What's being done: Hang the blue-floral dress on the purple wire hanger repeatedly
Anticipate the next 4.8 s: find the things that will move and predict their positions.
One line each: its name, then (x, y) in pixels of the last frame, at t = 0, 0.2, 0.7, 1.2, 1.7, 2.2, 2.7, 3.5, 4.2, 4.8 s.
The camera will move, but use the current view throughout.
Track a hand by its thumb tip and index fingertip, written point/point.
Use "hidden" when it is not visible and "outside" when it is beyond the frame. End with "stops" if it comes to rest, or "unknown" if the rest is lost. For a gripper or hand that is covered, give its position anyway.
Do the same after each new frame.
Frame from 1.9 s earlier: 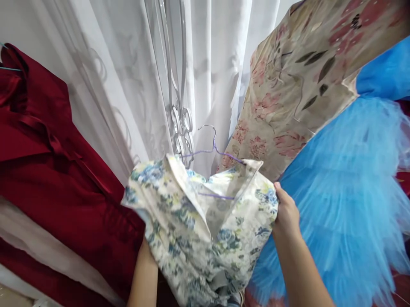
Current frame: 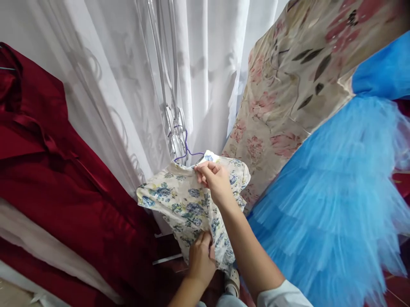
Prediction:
blue-floral dress: (195, 209) (196, 214) (184, 208) (208, 237) (228, 263) (198, 216) (178, 200) (186, 211) (203, 247) (172, 228)
purple wire hanger: (187, 153) (187, 153) (187, 153) (187, 153) (187, 153) (187, 153) (187, 153) (187, 155) (192, 177) (155, 152)
left hand: (211, 245)/(214, 236) (186, 202)/(183, 186) (146, 163)/(148, 163) (171, 203)/(174, 206) (222, 258)/(223, 251) (171, 211)/(174, 213) (129, 180)/(128, 174) (175, 157)/(169, 162) (186, 175)/(187, 180) (170, 144)/(192, 154)
right hand: (198, 170)/(196, 174) (198, 181)/(199, 185) (187, 193)/(190, 197) (204, 228)/(201, 222) (234, 226)/(222, 223) (205, 160)/(195, 157) (203, 166)/(195, 159) (221, 186)/(221, 199) (256, 236)/(235, 231) (216, 267)/(203, 266)

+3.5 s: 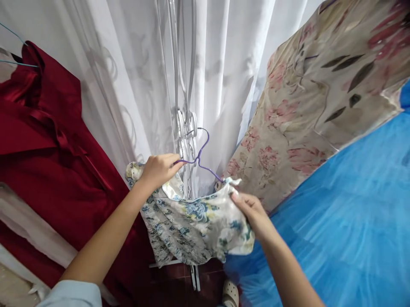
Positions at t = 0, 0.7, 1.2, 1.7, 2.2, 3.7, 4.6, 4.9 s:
blue-floral dress: (190, 223) (207, 268) (175, 242) (193, 240) (178, 228) (190, 220) (187, 218) (187, 222)
purple wire hanger: (197, 164) (201, 187) (163, 158) (194, 163) (185, 167) stops
left hand: (183, 163)/(176, 168) (194, 184)/(193, 189) (179, 150)/(202, 162) (205, 154)/(225, 160) unknown
right hand: (231, 200)/(230, 214) (269, 263)/(244, 253) (220, 295)/(205, 290) (225, 278)/(212, 278) (194, 231)/(197, 233) (197, 199)/(193, 208) (189, 192)/(194, 201) (190, 189)/(193, 197)

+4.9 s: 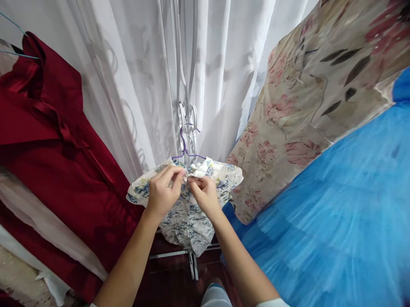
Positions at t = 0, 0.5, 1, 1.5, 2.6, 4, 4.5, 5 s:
blue-floral dress: (186, 209) (190, 224) (208, 266) (213, 220) (186, 212) (181, 226) stops
left hand: (179, 174)/(182, 173) (124, 203)/(125, 205) (206, 237)/(203, 212) (191, 235)/(189, 239) (152, 166)/(149, 166) (137, 211)/(160, 202) (170, 243)/(170, 235) (177, 253)/(175, 242)
right hand: (189, 180)/(192, 187) (191, 219)/(196, 227) (201, 238)/(198, 238) (238, 169)/(238, 168) (227, 169)/(233, 181) (239, 182)/(229, 185) (235, 217)/(236, 217) (191, 229)/(193, 233)

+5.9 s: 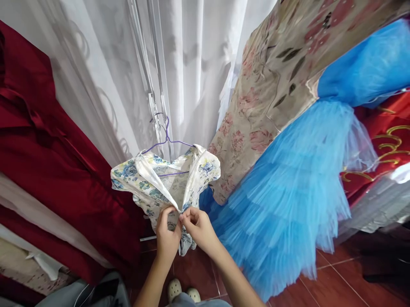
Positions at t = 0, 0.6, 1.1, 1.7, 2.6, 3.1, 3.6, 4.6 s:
blue-floral dress: (168, 194) (171, 202) (161, 192) (157, 188) (186, 242) (192, 231) (173, 196) (161, 192)
left hand: (179, 218)/(176, 212) (179, 223)/(178, 225) (176, 221)/(176, 223) (160, 161)/(164, 163) (170, 209)/(174, 210) (187, 226)/(190, 221) (147, 196)/(145, 201) (128, 153)/(129, 152)
right hand: (181, 216)/(183, 222) (179, 211)/(181, 219) (166, 159)/(168, 167) (165, 162)/(168, 168) (181, 226)/(181, 213) (197, 207)/(196, 212) (187, 143)/(189, 147) (197, 164)/(194, 169)

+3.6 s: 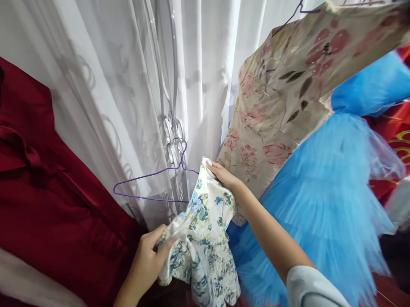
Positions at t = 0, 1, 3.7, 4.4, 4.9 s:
blue-floral dress: (205, 235) (187, 229) (202, 232) (190, 224) (186, 225)
left hand: (173, 238)/(169, 245) (142, 185)/(142, 182) (215, 265)/(216, 265) (187, 234)/(190, 232) (146, 179)/(148, 179)
right hand: (207, 166)/(207, 170) (224, 190)/(218, 194) (213, 262)/(212, 279) (190, 180)/(183, 189) (186, 198)/(186, 211)

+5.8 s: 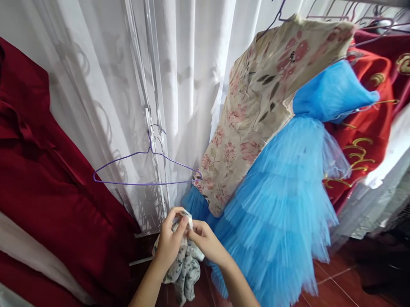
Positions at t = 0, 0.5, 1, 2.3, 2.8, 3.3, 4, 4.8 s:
blue-floral dress: (184, 264) (199, 244) (165, 212) (156, 209) (113, 271) (165, 223) (155, 207) (164, 213)
purple wire hanger: (151, 157) (151, 157) (151, 157) (140, 150) (146, 193) (179, 151) (164, 155) (164, 155)
left hand: (186, 217)/(187, 213) (178, 245)/(176, 251) (138, 212)/(140, 215) (125, 160)/(121, 163) (164, 177)/(171, 201) unknown
right hand: (184, 232)/(186, 241) (213, 197)/(219, 196) (171, 157)/(172, 160) (191, 155)/(186, 163) (186, 214)/(183, 208) (213, 179)/(208, 182) (171, 224)/(174, 232) (169, 239)/(169, 256)

